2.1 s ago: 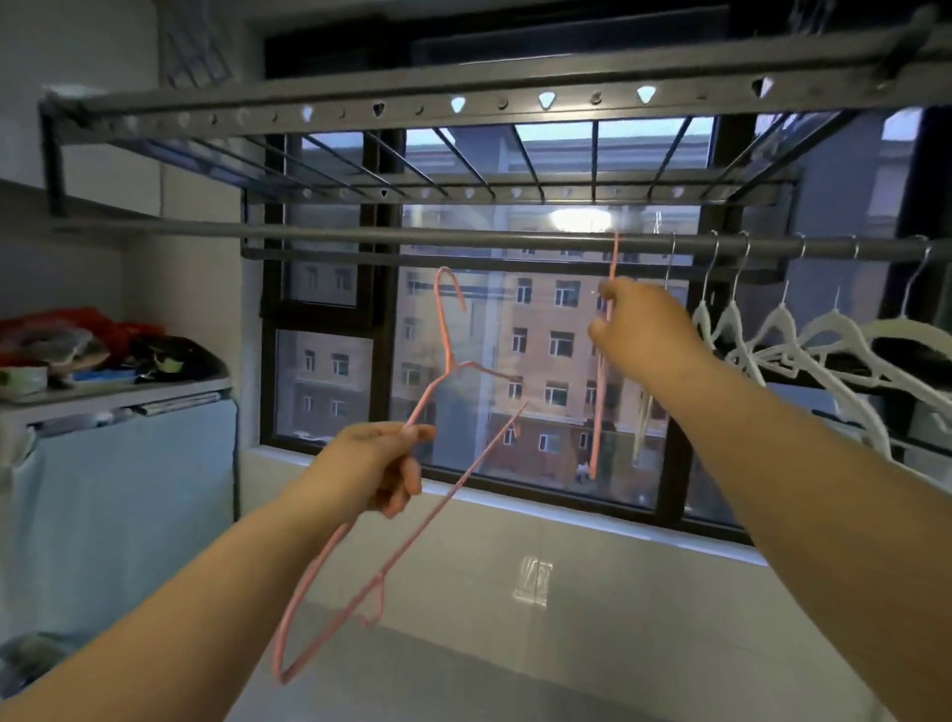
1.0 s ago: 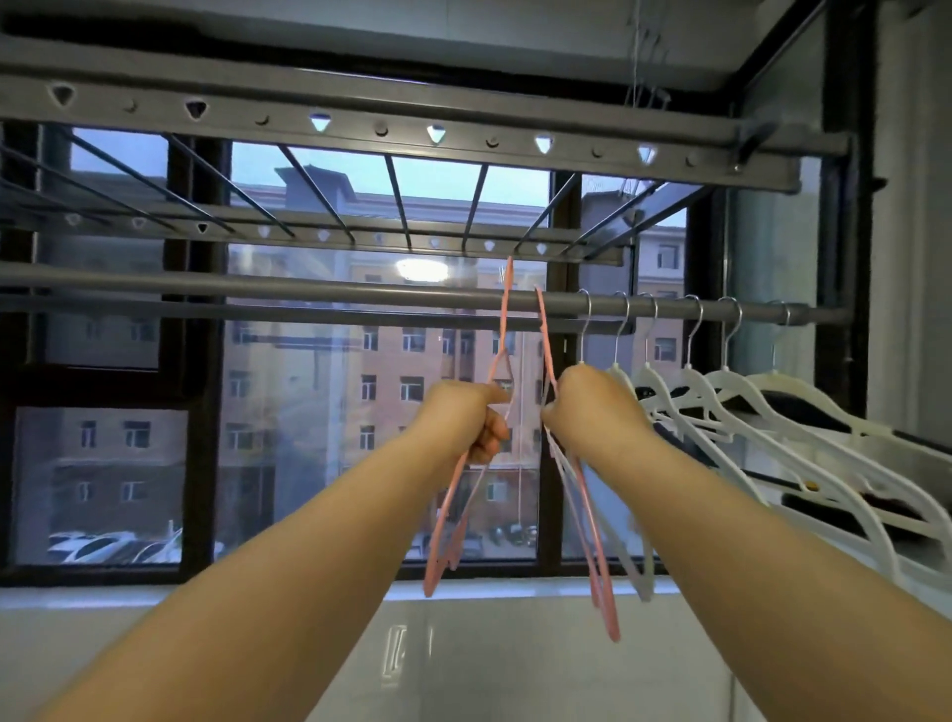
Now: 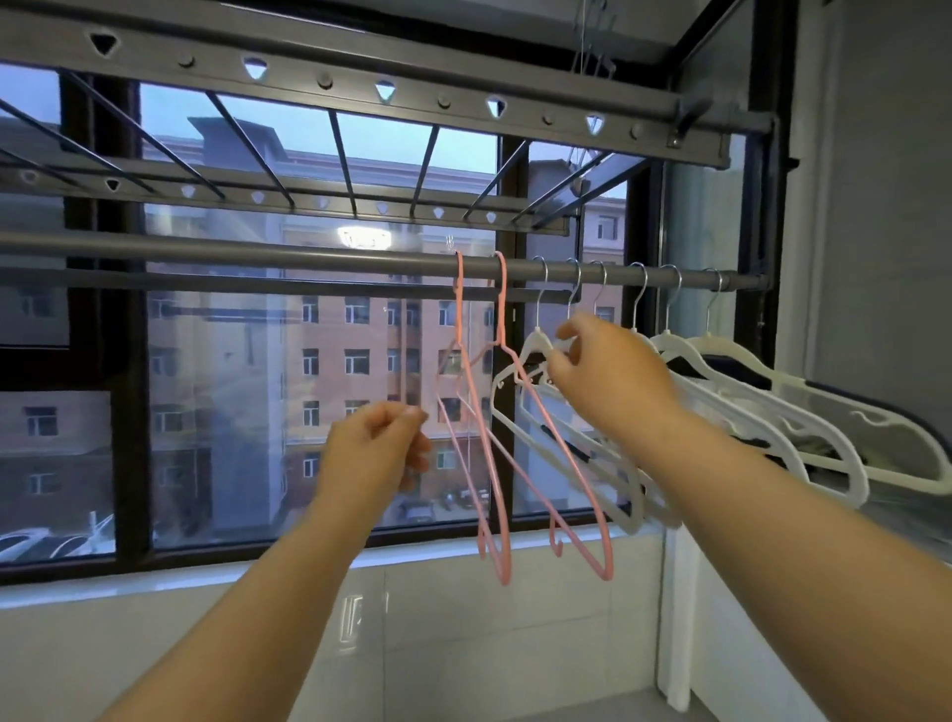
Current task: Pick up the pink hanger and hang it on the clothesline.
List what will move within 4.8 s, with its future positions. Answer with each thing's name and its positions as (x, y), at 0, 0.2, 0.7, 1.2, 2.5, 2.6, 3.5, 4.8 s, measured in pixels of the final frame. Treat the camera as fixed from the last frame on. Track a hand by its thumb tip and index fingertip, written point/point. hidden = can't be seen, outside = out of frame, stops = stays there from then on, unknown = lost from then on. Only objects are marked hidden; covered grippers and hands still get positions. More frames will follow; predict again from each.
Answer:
left hand: (413, 405)/(428, 425) (407, 501)/(423, 528) outside outside outside outside outside outside
right hand: (548, 338)/(552, 329) (596, 357)/(585, 340) outside outside outside outside outside outside

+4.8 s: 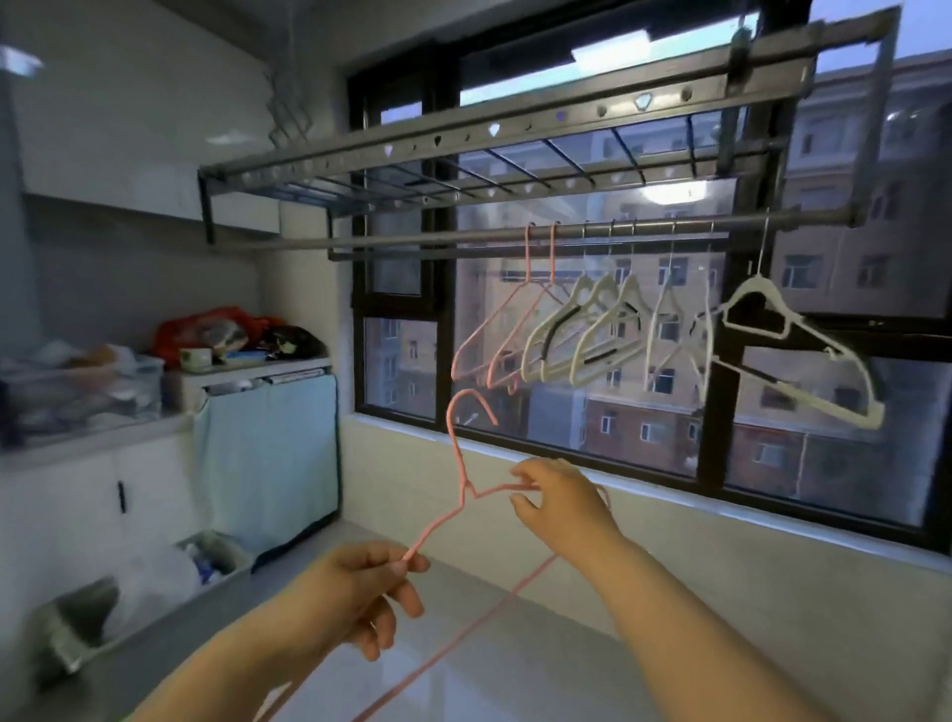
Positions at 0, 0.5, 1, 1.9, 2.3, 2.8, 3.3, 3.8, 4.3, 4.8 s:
pink hanger: (498, 330) (498, 330) (488, 332) (517, 343) (508, 346) (496, 332) stops
pink hanger: (446, 573) (293, 444) (381, 347) (470, 338) (461, 341) (470, 333) stops
left hand: (408, 563)/(428, 574) (306, 434)/(321, 435) (399, 316)/(408, 320) (486, 301)/(486, 302) (475, 296)/(479, 299) (430, 317)/(432, 323) (536, 386)/(508, 415) outside outside outside
right hand: (511, 486)/(504, 459) (455, 349)/(451, 336) (473, 307)/(482, 283) (505, 307)/(514, 291) (492, 304)/(505, 297) (492, 304)/(490, 316) (606, 345)/(585, 362) outside outside unknown

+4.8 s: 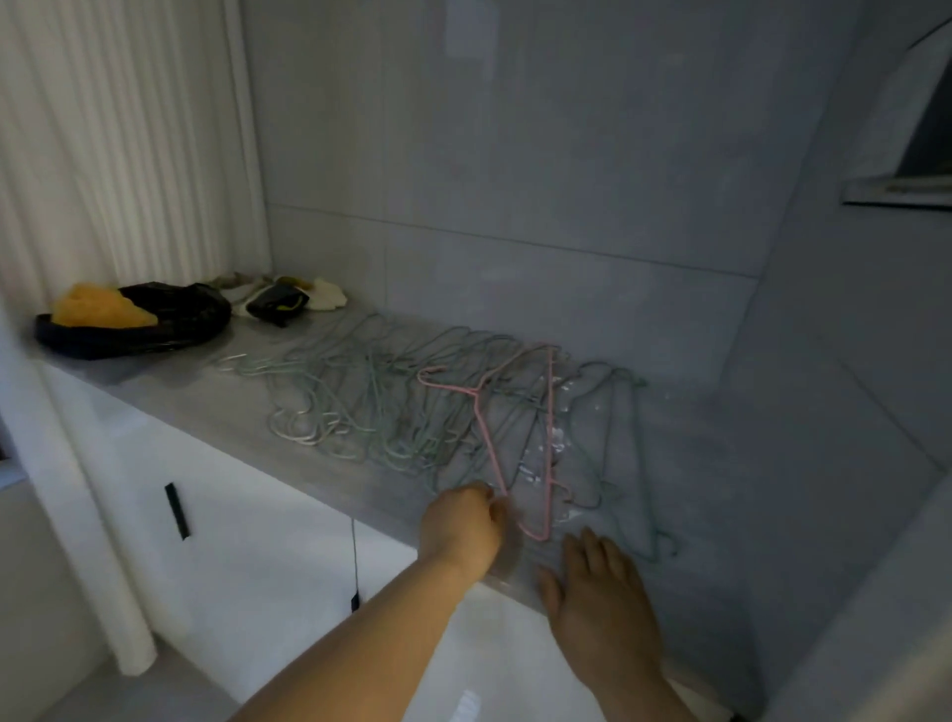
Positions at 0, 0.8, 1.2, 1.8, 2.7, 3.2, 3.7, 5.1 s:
pink hanger: (516, 429) (487, 382) (427, 387) hidden hidden hidden hidden hidden
left hand: (496, 494)/(487, 501) (436, 434)/(448, 434) (247, 486)/(268, 503) unknown
right hand: (541, 595)/(570, 608) (553, 537)/(566, 592) (534, 549)/(546, 510) outside unknown

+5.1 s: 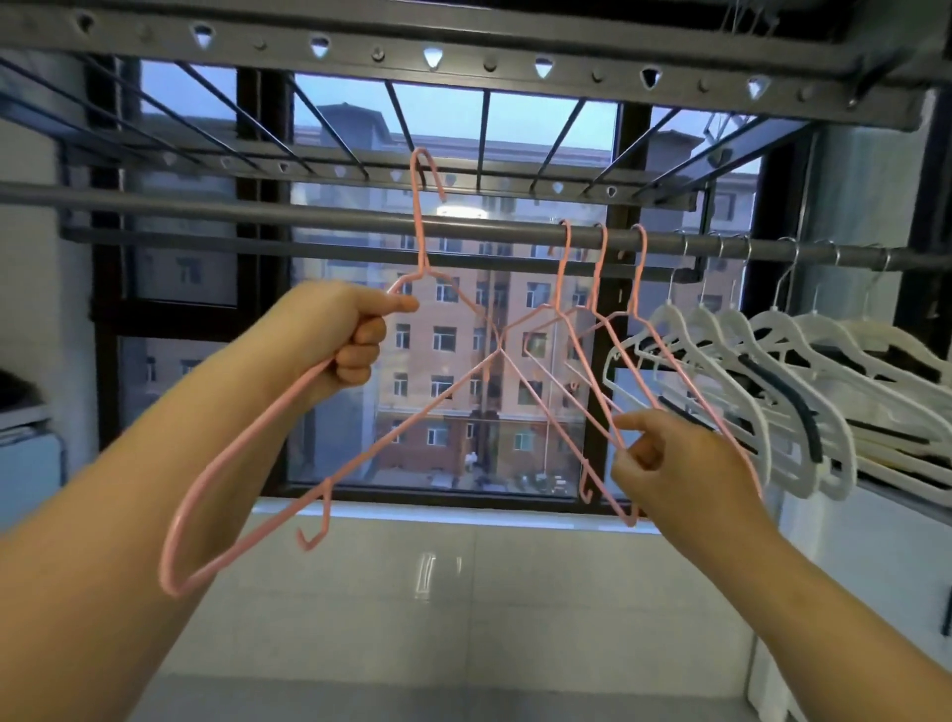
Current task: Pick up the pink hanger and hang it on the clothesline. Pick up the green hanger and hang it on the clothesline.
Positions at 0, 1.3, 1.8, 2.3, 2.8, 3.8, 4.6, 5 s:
pink hanger: (573, 402) (591, 398) (585, 404) (583, 402) (620, 414) hidden hidden hidden
pink hanger: (379, 387) (509, 375) (510, 395) (518, 396) (538, 402) hidden hidden hidden
left hand: (396, 297)/(423, 304) (523, 314)/(530, 323) (523, 330)/(534, 343) (503, 356)/(517, 367) (486, 457)/(506, 486) outside outside outside
right hand: (614, 439)/(597, 406) (627, 424)/(612, 398) (610, 450)/(603, 420) (642, 463)/(633, 441) (736, 527)/(749, 521) outside outside outside

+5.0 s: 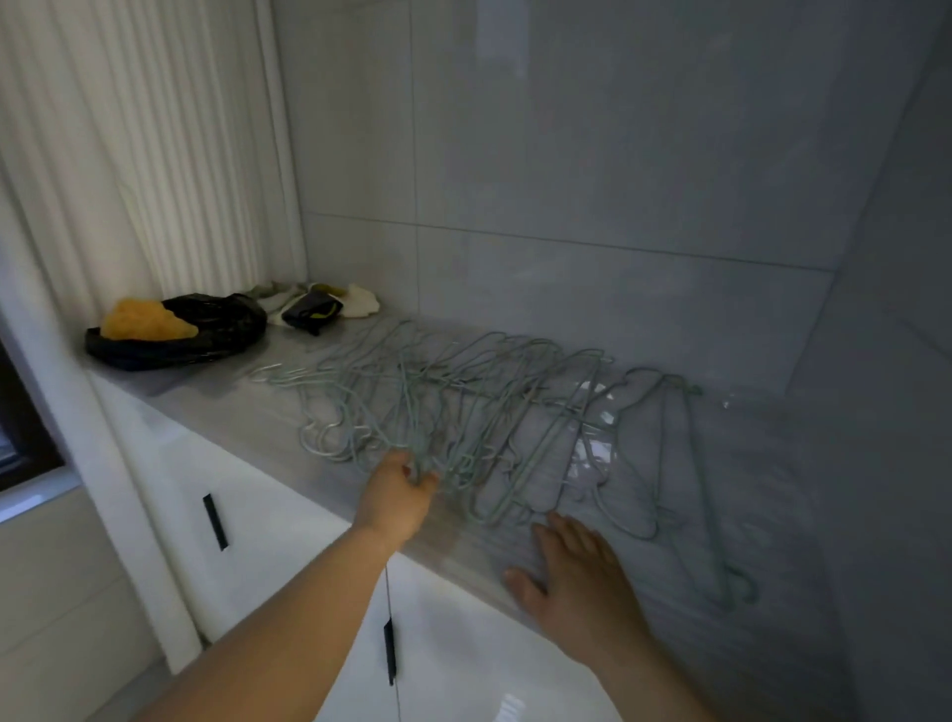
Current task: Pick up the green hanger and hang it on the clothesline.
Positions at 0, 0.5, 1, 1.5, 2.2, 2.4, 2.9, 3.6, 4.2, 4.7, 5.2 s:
green hanger: (390, 409) (390, 409) (388, 406) (485, 394) (477, 361) (480, 363) (465, 416) (458, 438) (388, 427) (262, 473) hidden
left hand: (430, 469)/(418, 458) (406, 454)/(406, 466) (395, 449)/(408, 446) (421, 472)/(447, 472) (393, 317)/(409, 330) (391, 323)/(412, 339) (386, 449)/(399, 464) (381, 467)/(397, 485) (286, 451)/(316, 465) (120, 580)/(155, 603) unknown
right hand: (503, 558)/(524, 504) (500, 556)/(521, 498) (495, 648)/(539, 588) (499, 629)/(539, 572) (502, 639)/(539, 576) (506, 625)/(541, 560) (396, 588)/(415, 518) (478, 498)/(475, 516) (482, 537)/(486, 518) (332, 405)/(350, 377) unknown

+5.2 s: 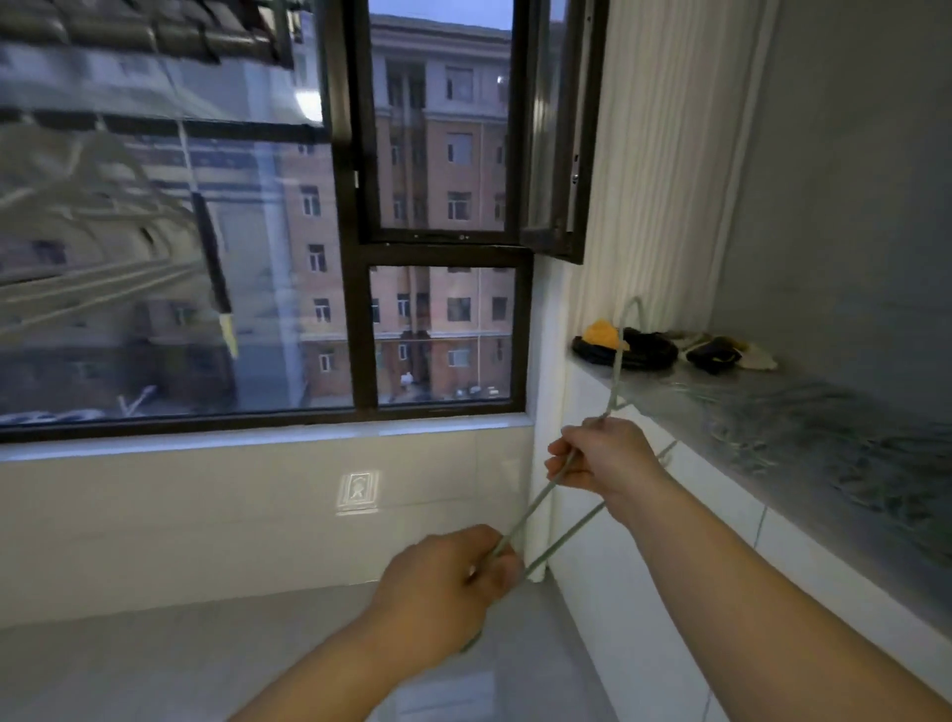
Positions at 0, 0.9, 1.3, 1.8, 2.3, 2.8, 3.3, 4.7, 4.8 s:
green hanger: (573, 491) (93, 691) outside hidden outside outside outside outside outside
left hand: (510, 548)/(516, 567) outside unknown
right hand: (560, 435)/(565, 438) (97, 637)/(58, 665) outside unknown

